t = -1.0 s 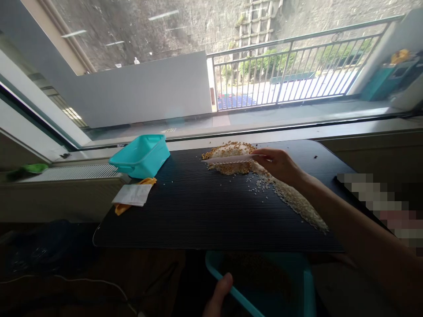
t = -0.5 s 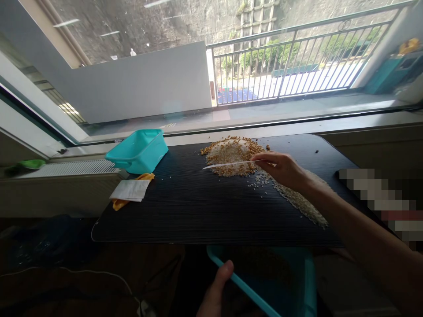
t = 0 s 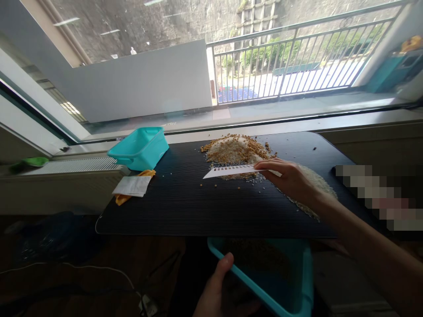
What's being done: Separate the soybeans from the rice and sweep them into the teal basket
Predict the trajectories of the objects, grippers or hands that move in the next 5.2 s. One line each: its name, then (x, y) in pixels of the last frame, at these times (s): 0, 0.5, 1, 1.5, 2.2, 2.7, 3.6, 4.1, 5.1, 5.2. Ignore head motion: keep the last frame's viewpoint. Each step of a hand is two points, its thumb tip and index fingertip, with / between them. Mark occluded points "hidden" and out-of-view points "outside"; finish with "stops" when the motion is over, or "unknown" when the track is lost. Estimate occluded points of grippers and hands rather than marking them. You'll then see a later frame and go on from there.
white slotted plastic scraper: (233, 171) (227, 169) (179, 186) (212, 225) (295, 260) (287, 198) (266, 188) (258, 183) (248, 164) (245, 167)
teal basket with soybeans: (264, 271) (264, 273) (250, 268) (245, 270) (263, 266) (245, 271) (252, 265) hidden hidden hidden
left hand: (231, 254)/(238, 253) (226, 254)/(236, 252) (210, 259)/(227, 264) (211, 260)/(224, 256) (232, 256)/(243, 256) (216, 267)/(227, 265) (221, 256)/(228, 251) unknown
right hand: (262, 170)/(254, 169) (256, 167)/(248, 166) (205, 173)/(199, 174) (243, 199)/(234, 204) (384, 293)/(336, 251) (341, 228)/(328, 211) unknown

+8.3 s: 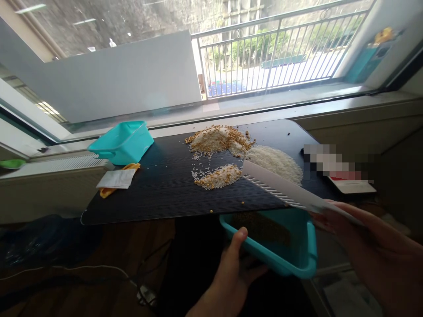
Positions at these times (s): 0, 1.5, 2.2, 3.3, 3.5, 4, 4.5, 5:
white slotted plastic scraper: (284, 188) (231, 191) (226, 207) (200, 181) (204, 182) (192, 201) (204, 182) (204, 190)
teal basket with soybeans: (271, 238) (223, 240) (222, 239) (216, 239) (214, 237) (207, 238) (212, 238) (213, 238)
small pile of mixed rice and soybeans: (219, 177) (215, 180) (213, 188) (207, 189) (207, 192) (210, 185) (210, 188) (213, 182)
left hand: (241, 228)/(247, 228) (198, 239)/(211, 237) (196, 237)/(211, 237) (191, 237)/(204, 237) (190, 237)/(203, 236) (184, 238)/(198, 238) (188, 236)/(201, 236) (188, 236)/(202, 236)
right hand: (325, 217)/(323, 204) (259, 200)/(253, 193) (267, 221)/(259, 210) (229, 179)/(225, 176) (237, 183)/(232, 178) (224, 198)/(222, 193) (232, 180)/(228, 175) (235, 189)/(231, 181)

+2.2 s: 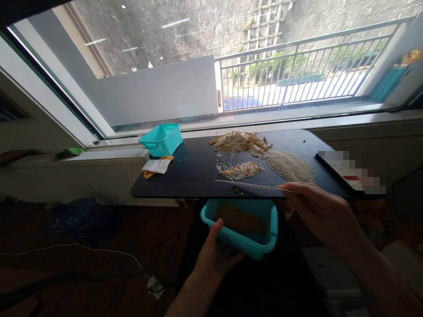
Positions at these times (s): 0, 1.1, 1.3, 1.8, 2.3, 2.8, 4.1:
white slotted plastic scraper: (251, 186) (229, 168) (233, 168) (222, 181) (232, 169) (233, 173) (246, 168)
teal basket with soybeans: (241, 225) (234, 224) (233, 223) (227, 223) (231, 224) (232, 223) (243, 226)
left hand: (219, 218)/(230, 224) (214, 219)/(223, 223) (213, 218)/(222, 223) (208, 218)/(217, 224) (212, 217)/(220, 222) (212, 217)/(221, 223) (221, 218)/(231, 223)
right hand: (285, 195)/(279, 189) (253, 166)/(249, 166) (261, 168)/(255, 166) (250, 179)/(246, 178) (256, 167)/(251, 165) (259, 172)/(255, 169) (271, 169)/(268, 167)

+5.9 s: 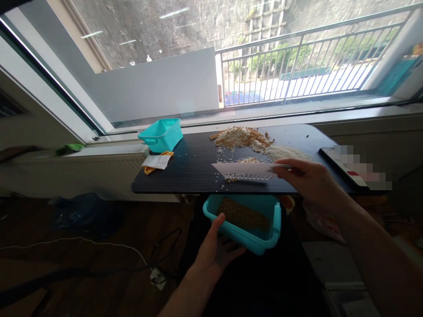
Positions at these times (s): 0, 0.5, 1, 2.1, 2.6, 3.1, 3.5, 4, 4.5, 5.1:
white slotted plastic scraper: (246, 171) (247, 173) (254, 179) (271, 167) (288, 182) (277, 169) (284, 173) (278, 178) (274, 171) (270, 174)
teal basket with soybeans: (243, 220) (243, 220) (243, 220) (249, 221) (252, 223) stops
left hand: (221, 213)/(231, 218) (221, 213)/(230, 218) (221, 212)/(230, 218) (226, 213)/(235, 219) (228, 214)/(238, 219) stops
right hand: (274, 168)/(271, 166) (276, 171)/(272, 169) (283, 178)/(281, 176) (301, 165)/(300, 163) (326, 181)/(321, 177) (308, 172)/(303, 168) (321, 177)/(313, 174) (314, 178)/(306, 175) (307, 172)/(303, 170) (304, 176)/(300, 172)

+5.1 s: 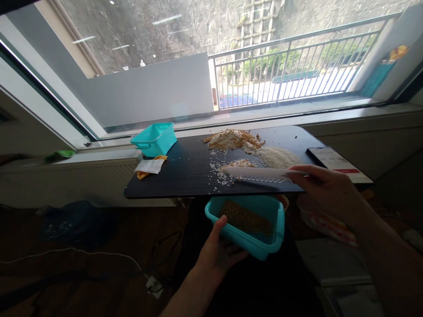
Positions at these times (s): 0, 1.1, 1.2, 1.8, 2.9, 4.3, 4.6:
white slotted plastic scraper: (259, 174) (256, 178) (245, 181) (224, 173) (248, 157) (269, 179) (281, 181)
small pile of mixed rice and soybeans: (236, 166) (236, 166) (236, 166) hidden (233, 170) (233, 174) (233, 174)
right hand: (289, 175)/(287, 172) (286, 181)/(283, 179) (276, 181)/(273, 179) (245, 166)/(244, 168) (270, 152)/(268, 151) (299, 179)/(295, 178) (317, 189)/(314, 182)

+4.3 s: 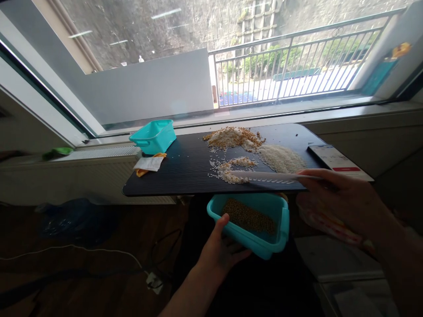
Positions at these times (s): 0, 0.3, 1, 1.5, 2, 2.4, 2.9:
white slotted plastic scraper: (270, 177) (281, 179) (268, 178) (251, 179) (243, 180) (244, 182) (253, 179)
right hand: (300, 177)/(295, 176) (318, 187)/(315, 181) (296, 192)/(296, 184) (281, 189)/(277, 183) (277, 188)/(273, 183) (277, 187)/(273, 183) (285, 186)/(281, 182)

